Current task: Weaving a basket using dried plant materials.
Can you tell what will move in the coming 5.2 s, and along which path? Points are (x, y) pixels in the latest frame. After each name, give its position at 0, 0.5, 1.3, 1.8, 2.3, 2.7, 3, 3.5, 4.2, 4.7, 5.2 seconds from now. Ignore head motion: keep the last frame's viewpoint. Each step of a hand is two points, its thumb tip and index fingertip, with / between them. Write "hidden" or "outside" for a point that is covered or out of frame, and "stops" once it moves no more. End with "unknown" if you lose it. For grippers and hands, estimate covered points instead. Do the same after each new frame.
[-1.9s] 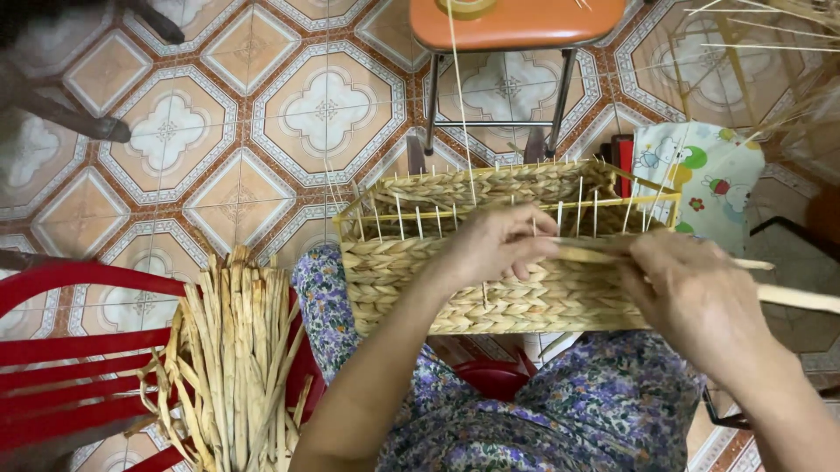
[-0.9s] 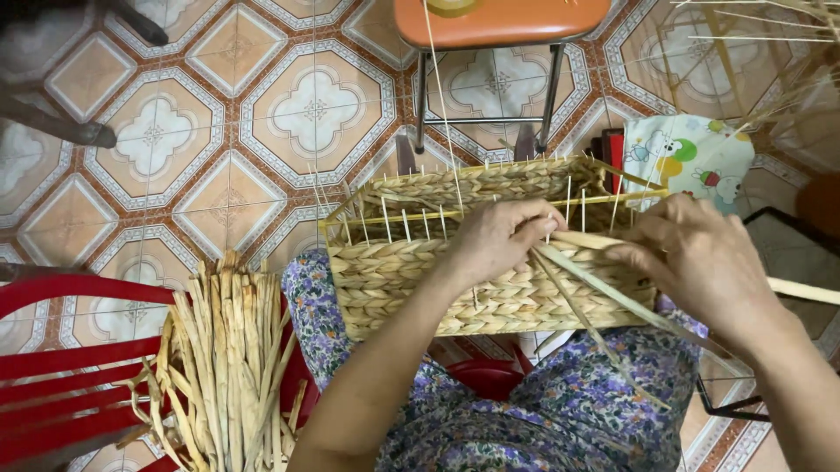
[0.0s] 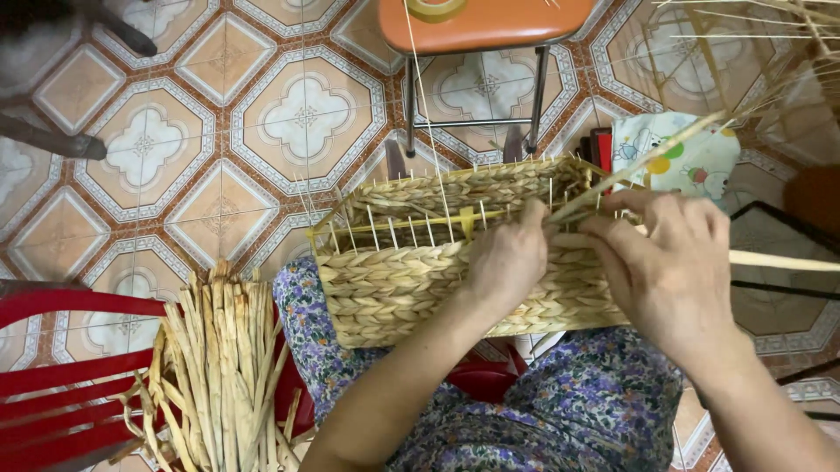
long pale dried stalk: (742, 258) (695, 322) (663, 303) (714, 306) (720, 184) (719, 235) (734, 196) (677, 247) (762, 284) (618, 266) (656, 283)
short greenish dried stalk ends: (630, 170) (648, 198) (631, 238) (656, 230) (611, 229) (581, 247) (605, 269) (629, 270) (644, 188) (660, 222) (647, 228)
left hand: (550, 230)/(544, 232) (544, 222)/(545, 224) (536, 232)/(537, 202) (566, 230)/(564, 230) (548, 225)/(544, 223) (551, 214)/(554, 209) (572, 229)/(574, 231) (546, 214)/(551, 201) (575, 226)/(570, 226) (577, 222)/(582, 222) (572, 214)/(571, 197)
right hand: (597, 243)/(589, 224) (561, 249)/(564, 242) (617, 288)/(636, 259) (607, 225)/(610, 223) (625, 226)/(627, 221) (584, 233)/(580, 221) (627, 241)/(636, 204) (655, 244)/(678, 231) (630, 235)/(631, 227) (615, 241)/(622, 222) (654, 244)/(671, 235)

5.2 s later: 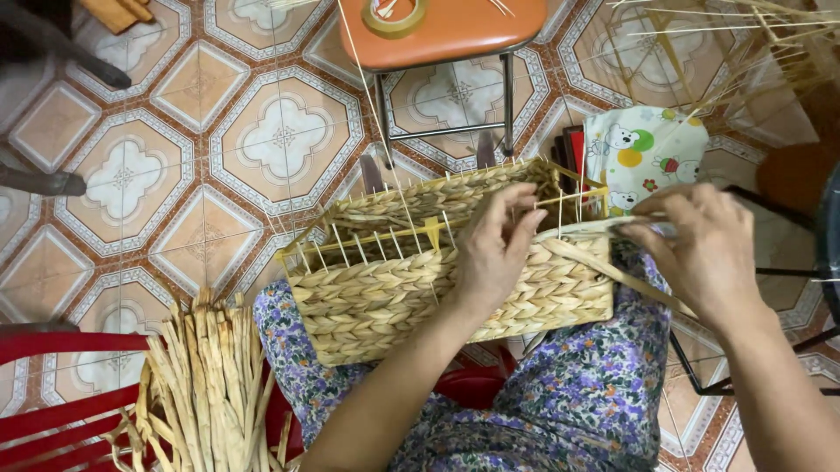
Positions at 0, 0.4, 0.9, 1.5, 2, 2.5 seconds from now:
long pale dried stalk: (630, 279) (693, 244) (669, 117) (718, 224) (702, 231) (730, 277)
short greenish dried stalk ends: (617, 226) (614, 248) (583, 244) (618, 257) (622, 260) (595, 214)
left hand: (541, 218)/(539, 201) (571, 244)/(569, 226) (562, 219)/(553, 221) (579, 229)/(584, 225) (575, 238)/(570, 194) (595, 234)/(579, 222)
right hand: (625, 242)/(640, 231) (633, 254)/(633, 242) (584, 235)/(576, 223) (641, 230)/(652, 211) (638, 272)/(658, 246) (592, 211)/(593, 198)

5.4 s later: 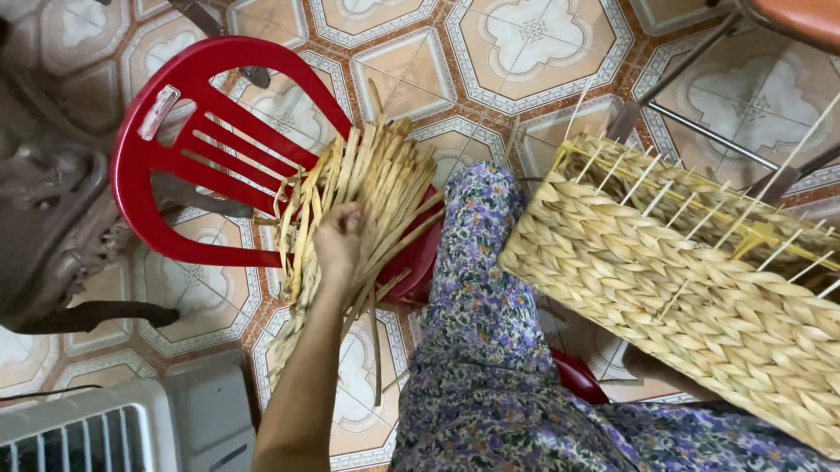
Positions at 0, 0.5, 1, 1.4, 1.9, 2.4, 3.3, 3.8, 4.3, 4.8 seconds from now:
woven rectangular basket: hidden hidden hidden outside (813, 294) (749, 280) (723, 269) (726, 271) (716, 265) (720, 264)
wide golden dried stalk: hidden hidden (460, 60) outside outside outside outside outside hidden hidden
left hand: (358, 217)/(363, 212) (335, 207)/(334, 204) (379, 116)/(385, 105) (787, 355)/(824, 339) outside outside outside outside outside outside

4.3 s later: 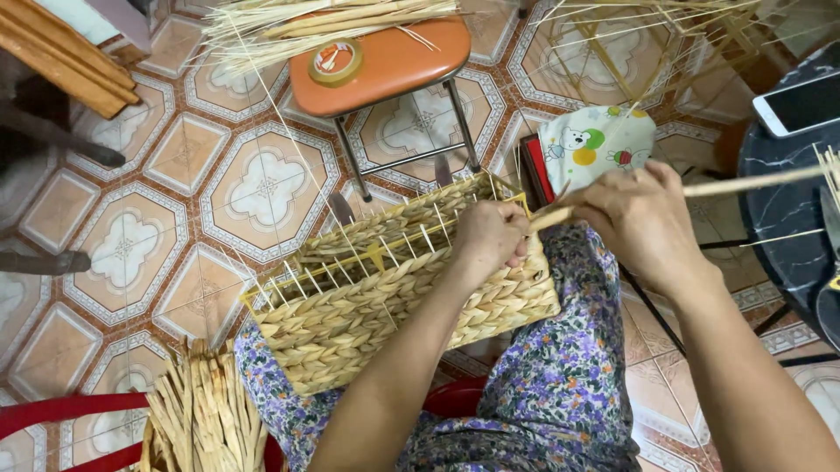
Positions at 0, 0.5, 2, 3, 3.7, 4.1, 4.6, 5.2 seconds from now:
woven rectangular basket: (403, 282) (403, 280) (402, 342) (407, 348) (407, 348) (412, 342) (403, 350) (403, 344)
long pale dried stalk: (696, 190) hidden (468, 378) (419, 358) (396, 363) (482, 351) (512, 398) (448, 434)
wide golden dried stalk: hidden hidden (402, 468) outside (460, 388) (411, 321) (448, 393) (487, 459)
left hand: (524, 220)/(532, 224) (537, 198)/(525, 210) (320, 375)/(311, 377) (305, 366)/(314, 354) (348, 367)/(343, 354) (325, 375)/(327, 357) (339, 366)/(327, 362) (342, 351)/(354, 342)
right hand: (574, 219)/(572, 208) (574, 202)/(570, 190) (440, 372)/(424, 358) (425, 367)/(400, 347) (384, 374)/(361, 354) (369, 370)/(368, 349) (336, 352)/(319, 323) (368, 412)/(353, 377)

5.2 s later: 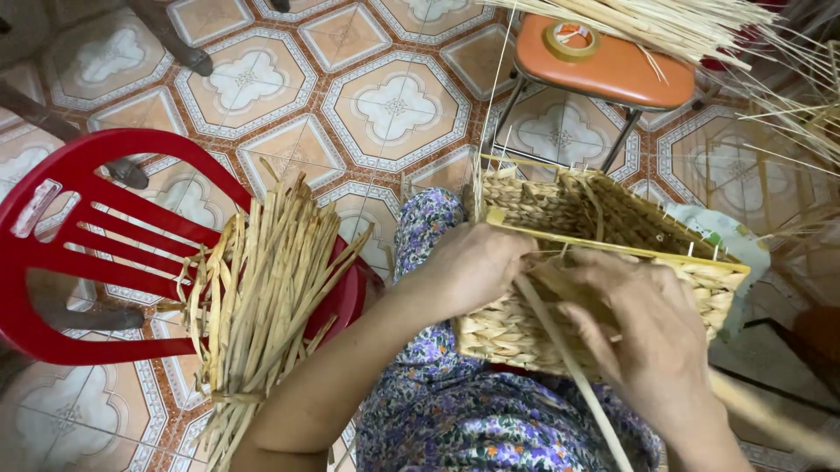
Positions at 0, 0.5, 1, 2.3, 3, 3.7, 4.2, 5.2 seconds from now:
long pale dried stalk: (577, 374) (576, 360) (628, 237) (609, 198) (680, 230) (670, 255) (605, 262) (508, 234)
wide golden dried stalk: (715, 380) (707, 335) (629, 335) (661, 347) (677, 374) (667, 366) (667, 366) (576, 279)
left hand: (514, 261)/(523, 261) (527, 264)/(526, 248) (547, 278)/(542, 266) (540, 264)/(532, 248) (584, 283)/(569, 267) (537, 266)/(544, 250) (554, 264)/(557, 241) (534, 235)/(541, 240)
right hand: (559, 310)/(569, 275) (553, 326)/(566, 304) (638, 254)/(639, 228) (617, 237)/(615, 233) (677, 252)/(663, 244) (658, 280)/(657, 280) (605, 301)/(575, 294) (573, 292)/(592, 259)

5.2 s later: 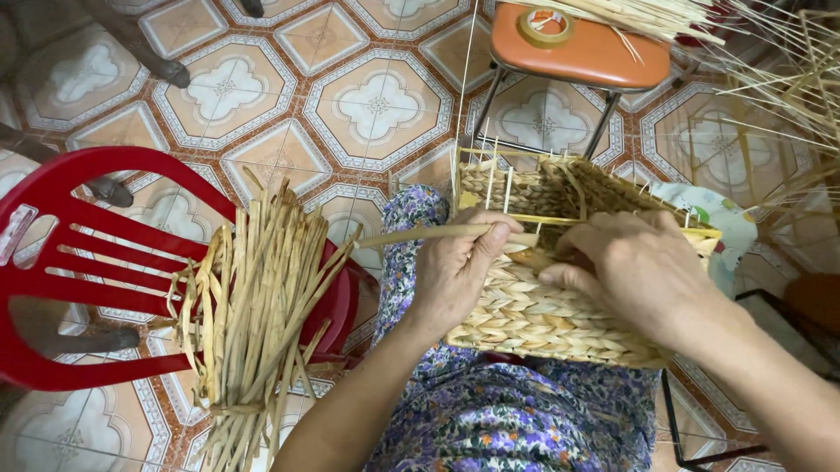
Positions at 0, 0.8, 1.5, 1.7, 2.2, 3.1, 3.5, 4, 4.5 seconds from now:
long pale dried stalk: (446, 232) (432, 262) (529, 316) (536, 322) (540, 315) (603, 343) stops
wide golden dried stalk: (551, 269) (732, 225) (744, 288) (757, 281) (776, 288) hidden hidden hidden (479, 256)
left hand: (504, 229)/(513, 233) (507, 247)/(516, 243) (506, 254)/(507, 237) (505, 244)/(504, 227) (509, 250)/(503, 239) (518, 263)/(514, 251) (495, 254)/(490, 239) (475, 268)/(486, 244) (463, 281)/(460, 254)
right hand: (549, 283)/(566, 248) (558, 245)/(570, 197) (548, 241)/(511, 188) (541, 234)/(500, 203) (551, 222)/(530, 191) (550, 233)/(552, 213) (546, 236)/(543, 216) (533, 243)/(542, 222) (537, 246)/(536, 206)

